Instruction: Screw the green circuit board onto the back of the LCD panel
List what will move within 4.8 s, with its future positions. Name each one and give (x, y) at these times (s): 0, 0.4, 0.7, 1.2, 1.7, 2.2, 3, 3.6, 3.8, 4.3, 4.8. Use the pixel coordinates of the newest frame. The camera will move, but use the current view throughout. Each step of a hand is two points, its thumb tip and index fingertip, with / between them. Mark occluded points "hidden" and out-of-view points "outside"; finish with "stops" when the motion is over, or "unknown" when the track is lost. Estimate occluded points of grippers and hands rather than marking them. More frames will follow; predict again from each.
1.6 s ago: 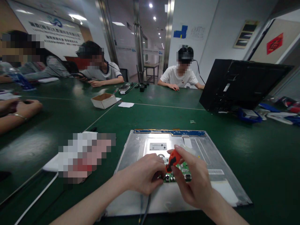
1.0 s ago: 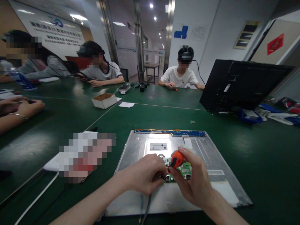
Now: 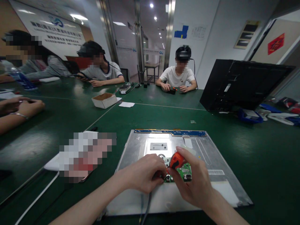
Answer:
orange and black screwdriver: (176, 161) (180, 163) (180, 162) (177, 162) (175, 162) (174, 163) (190, 154) (210, 159) (206, 161) (198, 158) (194, 138)
silver LCD panel with green circuit board: (175, 171) (175, 171) (175, 171) (175, 171) (175, 171) (175, 171) (175, 171) (173, 171) (169, 171) (162, 171) (163, 170)
left hand: (160, 181)/(162, 182) (159, 182)/(161, 182) (158, 182)/(161, 181) (159, 181)/(162, 182) (158, 181)/(164, 182) (159, 181)/(161, 182) (158, 172)/(160, 171) (157, 151)/(159, 142) (153, 150)/(156, 141) (149, 149)/(151, 143) (154, 145)/(156, 148)
right hand: (175, 170)/(178, 149) (179, 170)/(186, 151) (179, 170)/(185, 150) (175, 170)/(178, 152) (176, 171)/(176, 150) (175, 173)/(175, 150) (188, 160)/(199, 144) (211, 157)/(218, 155) (207, 159)/(213, 157) (199, 156)/(204, 155) (195, 136)/(199, 137)

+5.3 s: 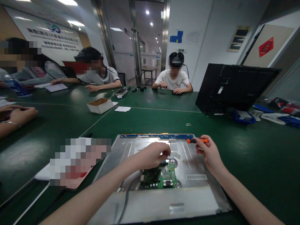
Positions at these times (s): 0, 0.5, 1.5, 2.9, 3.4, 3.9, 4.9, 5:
orange and black screwdriver: (195, 141) (195, 140) (196, 136) (178, 142) (177, 142) (178, 145) stops
left hand: (164, 156)/(167, 158) (170, 162)/(174, 164) stops
right hand: (196, 139)/(200, 139) (197, 138)/(201, 138) (193, 136)/(200, 130) (177, 147)/(175, 142) (175, 147)/(176, 142) (175, 147)/(177, 145) (176, 147)/(180, 146) (176, 148)/(179, 146)

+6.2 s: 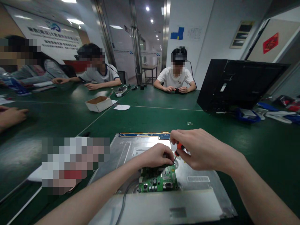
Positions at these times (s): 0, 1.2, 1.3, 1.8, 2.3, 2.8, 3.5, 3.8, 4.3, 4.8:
right hand: (179, 151)/(177, 147) (181, 148)/(178, 143) (179, 147)/(178, 143) (181, 148)/(177, 143) (183, 150)/(180, 147) (178, 147)/(180, 144) (181, 147)/(179, 144) (179, 149)/(181, 146) (180, 145)/(181, 143) (176, 145)/(181, 143)

